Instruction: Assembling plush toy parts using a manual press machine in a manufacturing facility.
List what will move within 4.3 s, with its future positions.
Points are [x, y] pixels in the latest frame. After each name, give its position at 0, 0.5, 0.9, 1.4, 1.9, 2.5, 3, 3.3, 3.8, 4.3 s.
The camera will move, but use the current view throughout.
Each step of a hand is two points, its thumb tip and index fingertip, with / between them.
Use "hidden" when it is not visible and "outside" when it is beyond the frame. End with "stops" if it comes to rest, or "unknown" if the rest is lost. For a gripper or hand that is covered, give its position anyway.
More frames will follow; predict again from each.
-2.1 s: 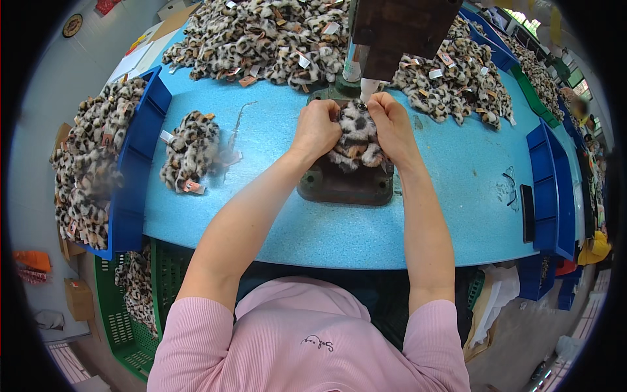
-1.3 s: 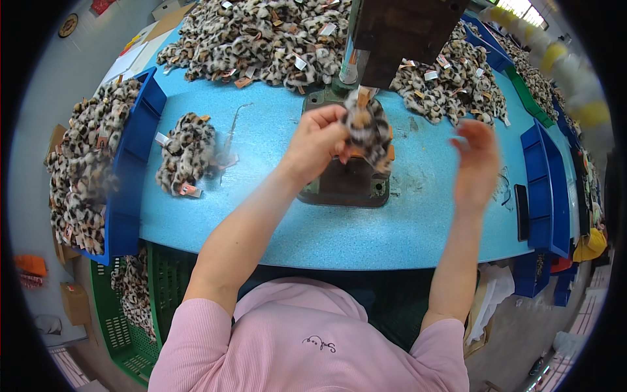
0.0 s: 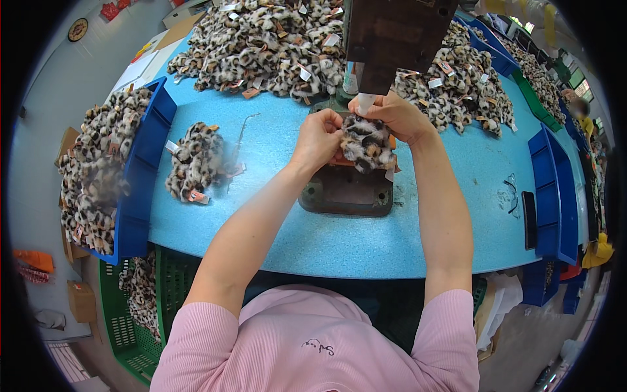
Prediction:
leopard-print plush toy skin: [366, 143] [362, 147] [371, 147] [371, 144] [266, 146] [195, 157] stops
leopard-print plush toy skin: [438, 113] [438, 113] [438, 113] [438, 113] [441, 100] [387, 147] [362, 203] [346, 186] [351, 169] [352, 150]
press lever wrapped in white cloth and yellow tape: [537, 14] [537, 14] [537, 14] [516, 149] [519, 12] stops
left hand: [344, 132]/[342, 131] [343, 132]/[342, 131] [342, 134]/[342, 132] [341, 130]/[339, 128] [242, 140]/[244, 128] [362, 158]/[371, 149] [346, 192]/[340, 181] [337, 180]/[329, 173] [337, 156]/[327, 149] [340, 122]/[345, 118]
right hand: [359, 111]/[350, 112] [366, 113]/[370, 119] [424, 93]/[414, 94] [533, 219]/[517, 194] [424, 88]/[418, 90] [397, 157]/[407, 142] [364, 182]/[365, 181] [361, 192]/[364, 188] [372, 157]/[373, 150] [366, 133]/[364, 133]

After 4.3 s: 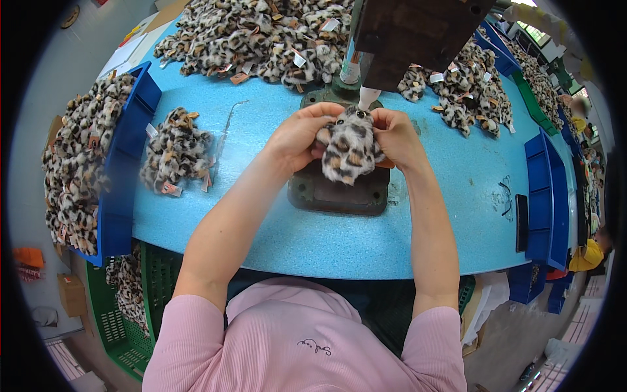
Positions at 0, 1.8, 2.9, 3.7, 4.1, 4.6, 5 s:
leopard-print plush toy skin: [349, 147] [349, 144] [357, 169] [351, 146] [349, 145] [341, 140] [370, 190]
press lever wrapped in white cloth and yellow tape: [554, 27] [554, 27] [554, 27] [554, 27] [554, 27] [508, 181] hidden
left hand: [337, 114]/[343, 111] [345, 125]/[345, 115] [345, 137]/[347, 134] [333, 132]/[342, 122] [330, 130]/[340, 121] [318, 124]/[328, 116] [355, 158]/[362, 157]
right hand: [365, 128]/[363, 127] [527, 181]/[528, 163] [381, 157]/[364, 135] [371, 110]/[367, 107] [365, 107]/[360, 114] [492, 334]/[505, 296] [421, 123]/[387, 113]

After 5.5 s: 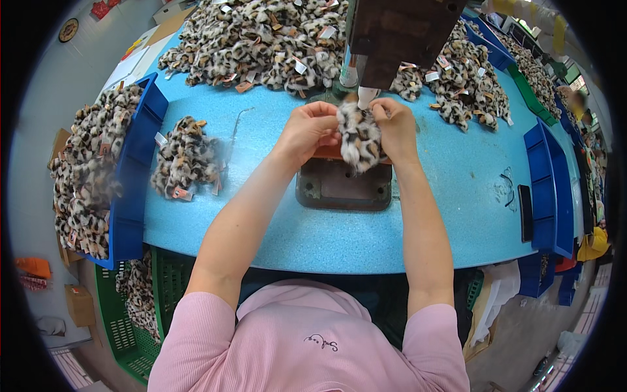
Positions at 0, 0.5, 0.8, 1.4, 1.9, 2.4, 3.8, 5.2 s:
leopard-print plush toy skin: [360, 135] [361, 142] [362, 142] [365, 139] [314, 138] [184, 150] [185, 157] [185, 157]
press lever wrapped in white cloth and yellow tape: hidden hidden hidden [512, 167] [559, 34] stops
left hand: [340, 119]/[338, 115] [341, 127]/[343, 125] [339, 125]/[341, 124] [337, 124]/[339, 123] [287, 141]/[290, 123] [169, 162]/[164, 149] [338, 110]/[326, 112] [362, 147]/[357, 131]
right hand: [378, 106]/[372, 107] [364, 109]/[360, 112] [361, 107]/[359, 110] [522, 319]/[521, 278] [395, 122]/[378, 102] [437, 65]/[442, 58] [375, 114]/[371, 114] [386, 102]/[379, 105]

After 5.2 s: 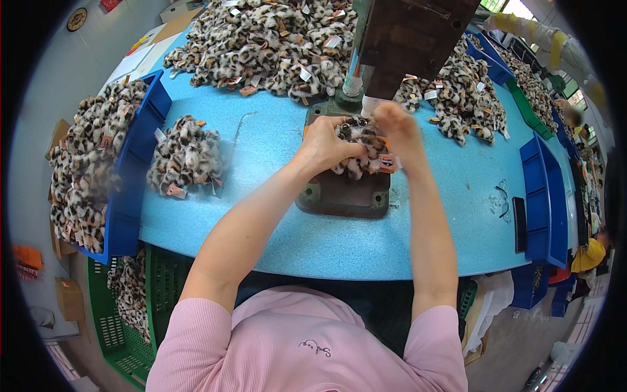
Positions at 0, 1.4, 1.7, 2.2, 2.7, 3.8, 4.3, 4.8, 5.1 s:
leopard-print plush toy skin: [361, 147] [354, 149] [355, 149] [357, 145] [368, 142] [363, 147] [359, 144] [377, 141] [258, 132]
press lever wrapped in white cloth and yellow tape: [562, 49] [562, 49] [562, 49] [562, 49] [562, 49] [562, 49] [552, 42] [548, 46] [548, 46]
left hand: [362, 152]/[356, 136] [342, 130]/[340, 129] [338, 130]/[340, 128] [342, 131]/[346, 126] [351, 131]/[349, 125] [339, 130]/[341, 128] [335, 129]/[337, 127] [364, 134]/[350, 127] [244, 130]/[247, 118]
right hand: [386, 109]/[379, 112] [373, 115]/[370, 116] [363, 115]/[361, 118] [479, 104]/[468, 96] [509, 158]/[501, 141] [364, 115]/[359, 117] [556, 80]/[554, 84] [414, 130]/[409, 126] [436, 83]/[434, 76]

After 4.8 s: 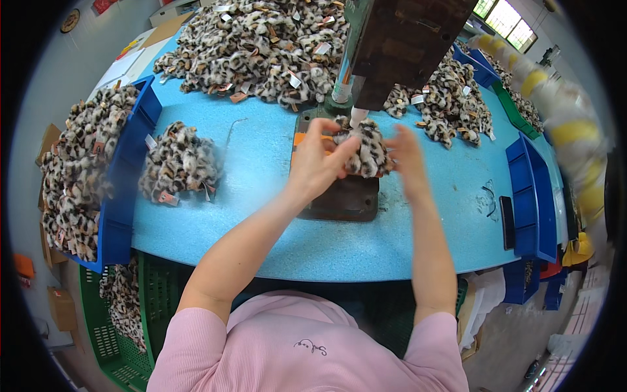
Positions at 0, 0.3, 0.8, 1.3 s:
leopard-print plush toy skin: [364, 149] [251, 142] [189, 122] [189, 122]
leopard-print plush toy skin: hidden hidden [402, 114] [240, 121]
left hand: [351, 141]/[337, 135] [235, 139]/[238, 127] [263, 157]/[262, 137] [225, 197]/[224, 191]
right hand: [399, 136]/[394, 132] [421, 90]/[419, 83] [411, 128]/[411, 118] [436, 93]/[448, 87]

